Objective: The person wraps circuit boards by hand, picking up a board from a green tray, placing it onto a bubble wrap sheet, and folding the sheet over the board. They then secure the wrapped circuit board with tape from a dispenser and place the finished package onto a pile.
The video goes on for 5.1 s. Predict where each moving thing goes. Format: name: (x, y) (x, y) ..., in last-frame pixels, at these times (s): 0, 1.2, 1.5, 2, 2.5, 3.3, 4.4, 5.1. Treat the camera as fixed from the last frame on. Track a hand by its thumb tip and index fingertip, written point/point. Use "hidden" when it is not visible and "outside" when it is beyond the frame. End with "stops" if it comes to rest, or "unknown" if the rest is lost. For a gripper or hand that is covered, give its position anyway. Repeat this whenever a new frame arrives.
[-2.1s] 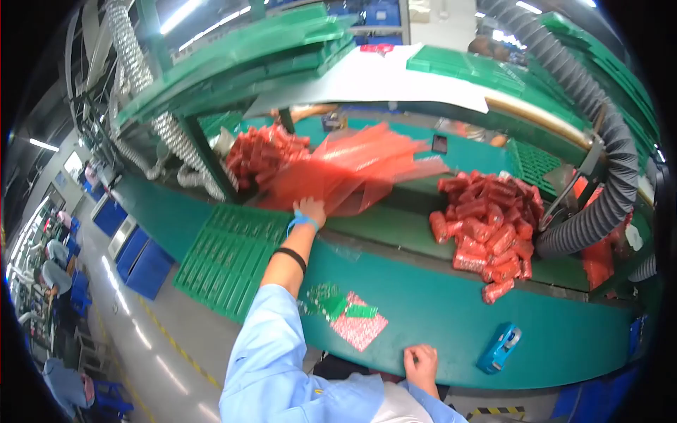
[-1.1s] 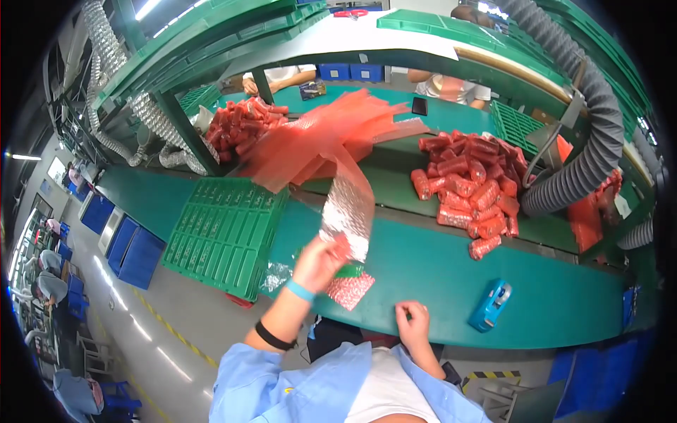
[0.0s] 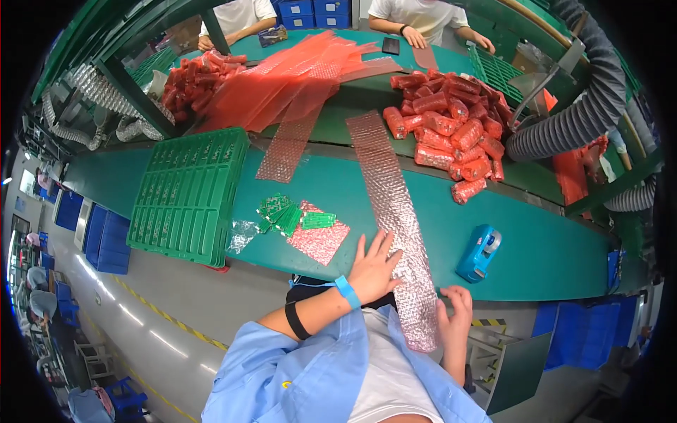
long pink bubble wrap strip: (396, 222) (376, 233) (369, 228) (372, 250) (390, 242) (383, 257) stops
small green circuit board: (319, 218) (319, 218) (319, 218) (319, 218) (319, 216) (383, 227) (379, 223) (376, 224)
left hand: (389, 284)/(392, 254) (355, 309)/(349, 289) (354, 281)/(349, 272) (354, 303)/(361, 292) (375, 295)/(377, 269) (372, 299)/(371, 277) (368, 266)/(367, 244) (367, 266)/(368, 241)
right hand: (428, 310)/(436, 295) (365, 270)/(363, 247) (354, 276)/(355, 251) (367, 316)/(366, 299) (321, 232)/(320, 221) (382, 242)/(380, 228) (375, 232)/(375, 221) (374, 234)/(376, 224)

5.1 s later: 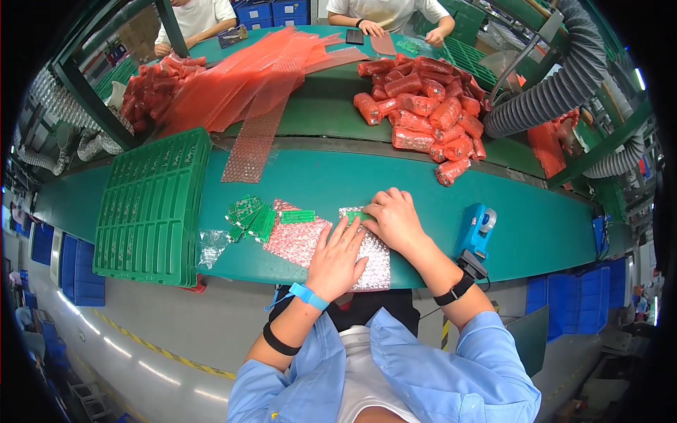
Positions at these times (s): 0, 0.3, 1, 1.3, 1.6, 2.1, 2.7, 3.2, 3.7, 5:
small green circuit board: (298, 217) (298, 217) (298, 217) (298, 217) (298, 217) (301, 216) (343, 176) (379, 210) (369, 223) (362, 227)
right hand: (357, 229)/(358, 218) (356, 224)/(357, 213) (357, 222)/(357, 215) (357, 226)/(359, 220) (359, 239)/(361, 235) (314, 225)/(313, 215) (330, 191)/(328, 172) (362, 205)/(371, 198) (361, 226)/(367, 221) (356, 226)/(358, 222)

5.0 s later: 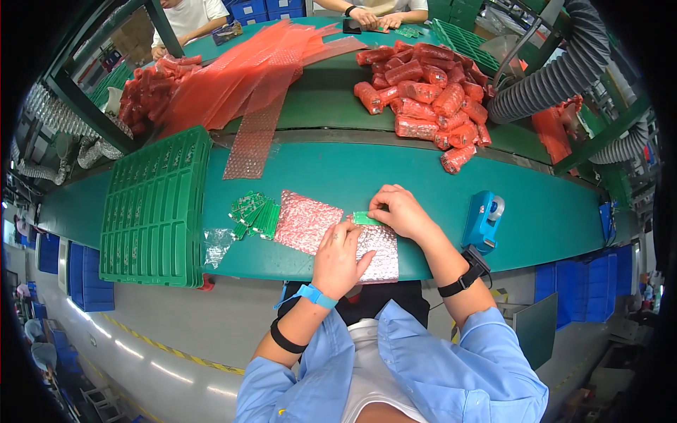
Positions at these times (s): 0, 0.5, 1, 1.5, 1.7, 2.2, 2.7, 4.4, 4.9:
small green circuit board: (267, 219) (267, 219) (267, 219) (266, 215) (266, 213) (316, 222) (368, 231) (367, 226) (364, 226)
left hand: (363, 258)/(352, 231) (362, 256)/(351, 231) (357, 253)/(353, 230) (297, 227)/(288, 217) (258, 229)/(250, 222) (287, 225)/(288, 217) (345, 243)/(351, 233) (348, 243)/(346, 216) (350, 240)/(348, 223)
right hand: (361, 217)/(363, 213) (360, 226)/(361, 215) (362, 239)/(364, 230) (368, 247)/(369, 242) (368, 245)/(368, 241) (368, 244)/(368, 208) (365, 247)/(362, 219) (360, 228)/(360, 221) (359, 229)/(361, 222)

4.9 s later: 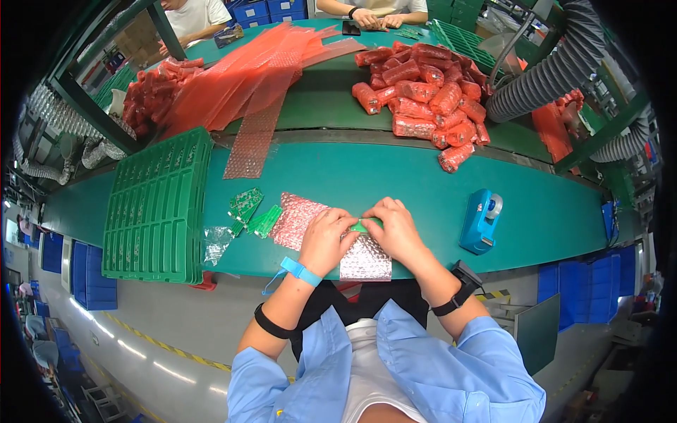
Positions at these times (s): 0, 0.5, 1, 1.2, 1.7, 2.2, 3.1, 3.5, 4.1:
small green circuit board: (261, 220) (261, 220) (261, 220) (261, 220) (268, 216) (318, 221) (362, 238) stops
left hand: (348, 239)/(346, 222) (347, 244)/(346, 232) (342, 251)/(343, 244) (321, 241)/(319, 230) (263, 234)/(255, 219) (298, 236)/(298, 229) (350, 255)/(352, 247) (343, 253)/(340, 235) (344, 256)/(343, 239)
right hand: (357, 228)/(360, 221) (364, 242)/(366, 233) (362, 254)/(361, 244) (365, 257)/(360, 248) (369, 258)/(363, 249) (370, 258)/(364, 248) (369, 257)/(365, 244) (369, 259)/(365, 245) (366, 250)/(364, 238)

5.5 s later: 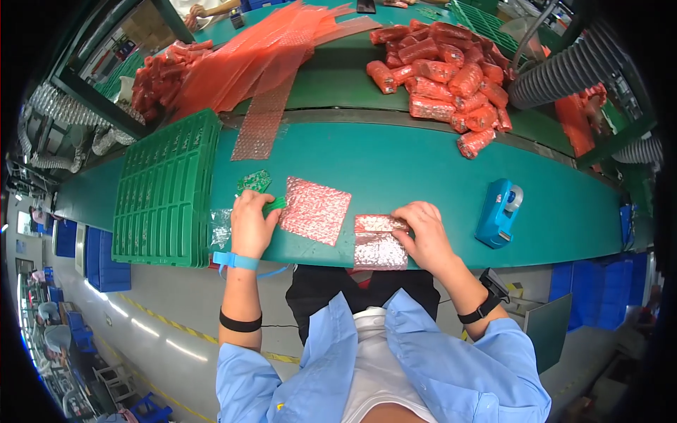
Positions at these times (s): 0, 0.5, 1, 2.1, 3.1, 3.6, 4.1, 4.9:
small green circuit board: (274, 205) (337, 211) (393, 223) (389, 225) hidden hidden hidden hidden
small green circuit board: (253, 181) (253, 181) (253, 181) (253, 181) (253, 181) (270, 184) (286, 186) (392, 226)
left hand: (268, 216)/(261, 204) (317, 221)/(319, 210) (369, 228)/(373, 220) (371, 239)/(373, 224) (363, 242)/(362, 230) (266, 196)/(262, 181) (270, 196)/(271, 187) (363, 240)/(371, 235)
right hand: (387, 240)/(384, 220) (386, 239)/(389, 199) (383, 239)/(388, 200) (384, 235)/(382, 218) (381, 245)/(383, 235) (385, 245)/(385, 234) (383, 246)/(382, 227) (380, 244)/(390, 198)

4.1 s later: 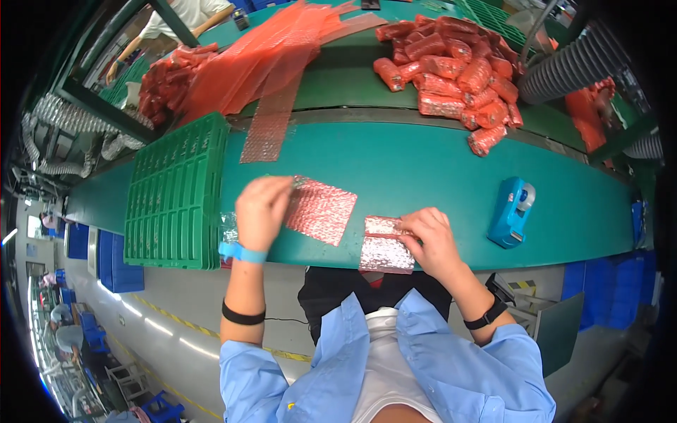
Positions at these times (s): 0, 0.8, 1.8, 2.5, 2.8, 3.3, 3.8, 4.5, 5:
small green circuit board: (295, 187) (402, 226) (393, 226) (396, 227) (393, 237) hidden hidden hidden hidden
small green circuit board: hidden (264, 190) (264, 190) (264, 190) (264, 190) (264, 190) (264, 186) (388, 226) (382, 221)
left hand: (279, 197)/(280, 189) (374, 240)/(382, 235) (376, 242)/(383, 220) (370, 234)/(374, 216) (374, 244)/(376, 228) (375, 245)/(376, 232) (256, 200)/(251, 189) (370, 236)/(371, 222) (366, 222)/(362, 216)
right hand: (394, 245)/(393, 226) (391, 244)/(401, 198) (395, 243)/(397, 224) (398, 246)/(400, 227) (396, 246)/(396, 229) (392, 249)/(393, 240) (394, 250)/(393, 241) (391, 248)/(401, 204) (389, 248)/(399, 205)

